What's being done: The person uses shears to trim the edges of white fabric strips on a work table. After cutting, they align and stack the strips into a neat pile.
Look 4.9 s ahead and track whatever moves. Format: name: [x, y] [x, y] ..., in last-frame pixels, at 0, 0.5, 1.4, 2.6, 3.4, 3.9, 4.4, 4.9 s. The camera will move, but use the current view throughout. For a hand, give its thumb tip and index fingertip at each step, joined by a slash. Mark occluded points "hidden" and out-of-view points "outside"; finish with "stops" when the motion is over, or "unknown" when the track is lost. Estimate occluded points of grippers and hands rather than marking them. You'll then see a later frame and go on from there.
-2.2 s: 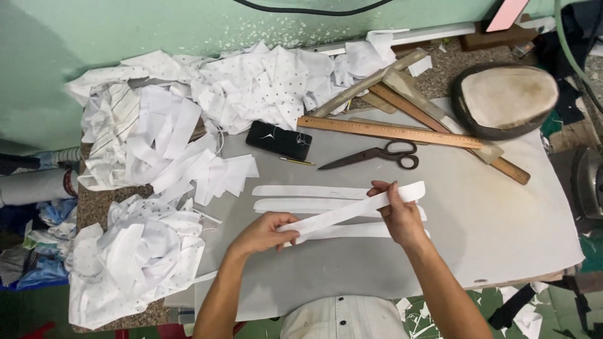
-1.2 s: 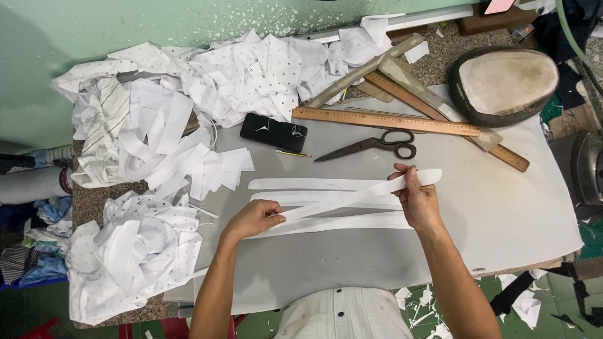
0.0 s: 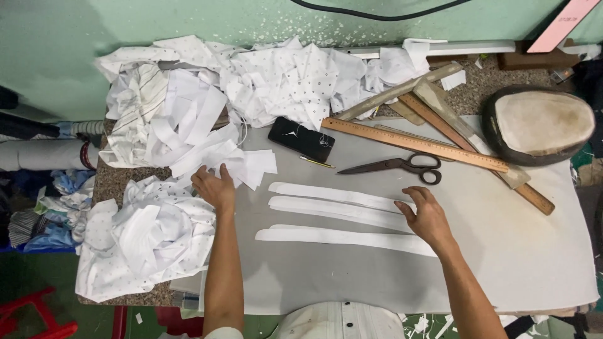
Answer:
narrow white collar strip: hidden [334, 227] [339, 238] [345, 237] hidden hidden hidden hidden
narrow white collar strip: hidden hidden hidden [199, 175] [354, 235] [345, 236] stops
narrow white collar strip: hidden hidden hidden hidden hidden hidden [271, 209] [379, 239]
left hand: [221, 167]/[204, 167] [333, 239]/[334, 238] [361, 264]/[350, 217] [232, 167]/[224, 160] [294, 234]/[291, 234] [202, 164]/[195, 154] [268, 206]/[277, 205] [333, 282]/[352, 274]
right hand: [399, 205]/[403, 191] [339, 216]/[336, 238] [367, 236]/[368, 232] [362, 214]/[363, 200] [420, 224]/[412, 225] [401, 208]/[408, 200] [366, 216]/[364, 212] [421, 205]/[405, 204]

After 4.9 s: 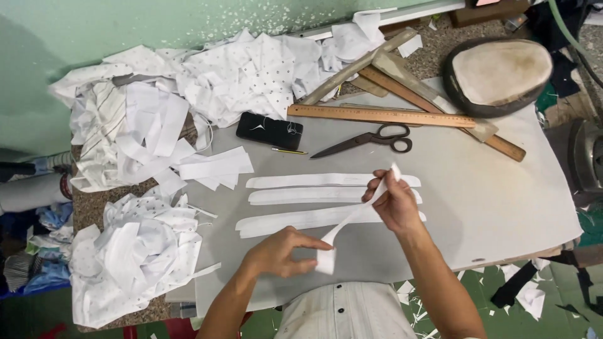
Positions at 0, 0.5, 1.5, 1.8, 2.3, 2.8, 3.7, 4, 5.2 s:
narrow white collar strip: [356, 213] [332, 215] [290, 224] hidden hidden hidden hidden hidden hidden
wide white fabric strip: hidden [211, 165] [301, 212] [317, 218] [317, 217] [317, 217] hidden hidden hidden
wide white fabric strip: hidden hidden [204, 167] [204, 167] [199, 167] [202, 169] [302, 213] [301, 211] hidden
wide white fabric strip: hidden hidden hidden hidden [170, 124] [170, 124] [170, 124] [170, 124] [333, 209]
left hand: [314, 262]/[332, 251] [282, 219]/[273, 210] [240, 197]/[246, 196] [254, 219]/[252, 233] [227, 179]/[231, 158] [234, 172]/[231, 163] [232, 216]/[231, 222] [170, 165]/[152, 155] [285, 203]/[274, 201]
right hand: [391, 172]/[376, 174] [397, 196]/[411, 182] [360, 222]/[357, 211] [379, 210]/[382, 197] [359, 190]/[361, 173] [337, 198]/[336, 183] [369, 211]/[368, 191] [341, 190]/[341, 170] [376, 201]/[390, 178]

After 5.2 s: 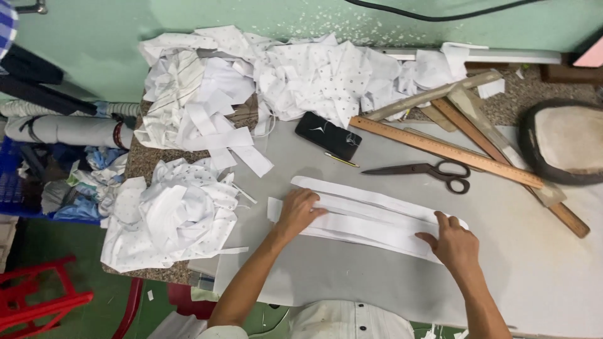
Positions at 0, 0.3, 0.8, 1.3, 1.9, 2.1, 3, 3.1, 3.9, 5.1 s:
stack of white fabric strips: [360, 238] [360, 238] [360, 238] [360, 238] [368, 236] [361, 236] [356, 254] [356, 253] [393, 280] [399, 226]
wide white fabric strip: [367, 229] [354, 225] [354, 225] [354, 225] hidden hidden hidden hidden hidden hidden
wide white fabric strip: [251, 156] [251, 157] [236, 156] [253, 221] [368, 233] hidden hidden hidden hidden hidden
left hand: [327, 210]/[316, 204] [259, 154]/[237, 156] [247, 167]/[238, 158] [255, 229]/[246, 214] [351, 242]/[351, 217] [350, 241]/[351, 221] [340, 253]/[341, 255] [339, 255]/[342, 256] [397, 284]/[397, 283] [383, 215]/[388, 214]
right hand: [417, 234]/[438, 215] [404, 211]/[415, 198] [384, 218]/[388, 205] outside [381, 251]/[385, 229] [361, 247]/[365, 225] [368, 257]/[370, 259] [368, 258]/[370, 259] [408, 273]/[396, 250] [410, 241]/[405, 222]

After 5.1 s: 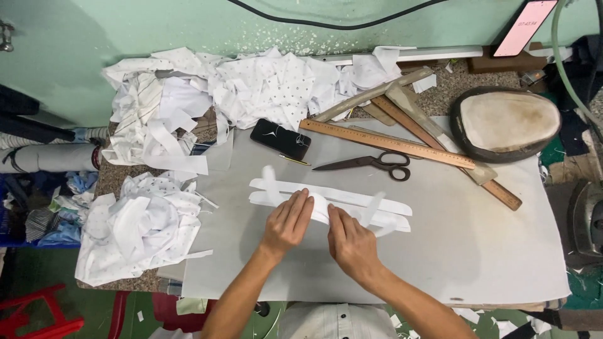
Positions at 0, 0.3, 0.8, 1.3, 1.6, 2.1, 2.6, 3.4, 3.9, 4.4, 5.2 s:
stack of white fabric strips: [320, 209] [298, 229] [356, 203] [383, 154] [415, 108] [425, 48] [431, 66] [429, 76] stops
rounded white collar strip: [334, 195] [334, 195] [334, 195] [334, 195] [334, 195] [334, 195] [334, 195] [334, 195] [311, 190] [261, 190] [261, 190]
wide white fabric strip: [177, 163] [177, 163] [177, 163] [177, 163] [177, 163] [177, 163] [177, 163] [177, 163] [177, 163] [176, 163] [315, 212]
small white fabric scrap: [424, 83] [424, 83] [424, 83] [424, 83] [424, 83] [424, 83] [413, 104] [394, 139] stops
left hand: [307, 201]/[310, 200] [307, 217]/[297, 203] [361, 186]/[360, 177] [386, 152]/[390, 139] [372, 100]/[362, 86] [364, 133]/[362, 120] [356, 138]/[353, 126] [290, 215]/[288, 208] [289, 191]/[284, 186] [221, 165]/[224, 163] [250, 224]/[252, 215]
right hand: [340, 223]/[331, 207] [314, 247]/[309, 226] [343, 222]/[351, 223] [363, 183]/[373, 194] [423, 96]/[416, 104] [427, 38]/[429, 61] [426, 91]/[438, 79] [393, 148]/[411, 125] [349, 203]/[355, 196] [344, 208]/[353, 193] [352, 173]/[353, 178]

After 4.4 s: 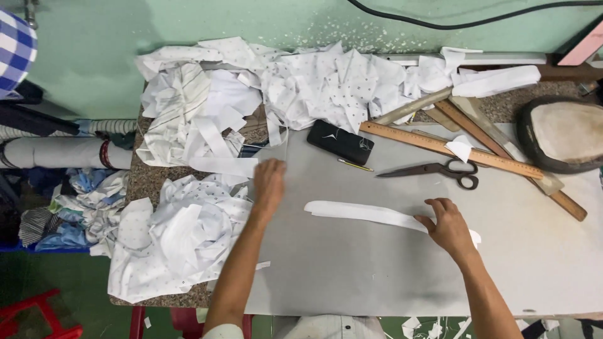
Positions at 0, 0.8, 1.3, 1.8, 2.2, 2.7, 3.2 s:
wide white fabric strip: [226, 166] [388, 222] [380, 218] [385, 225] [385, 225] [379, 236] [396, 180]
wide white fabric strip: hidden [229, 168] [229, 168] [284, 180] [406, 222] [393, 232] [422, 169]
left hand: [283, 170]/[285, 167] [340, 238]/[339, 228] [312, 196]/[313, 193] [321, 232]/[318, 227] [368, 223]/[363, 217] [373, 230]/[370, 226] [386, 176]/[384, 172]
right hand: [419, 218]/[427, 202] [447, 184]/[443, 188] [485, 221]/[488, 206] [336, 258]/[342, 222] [434, 247]/[441, 228] [389, 251]/[392, 231] [448, 183]/[433, 166]

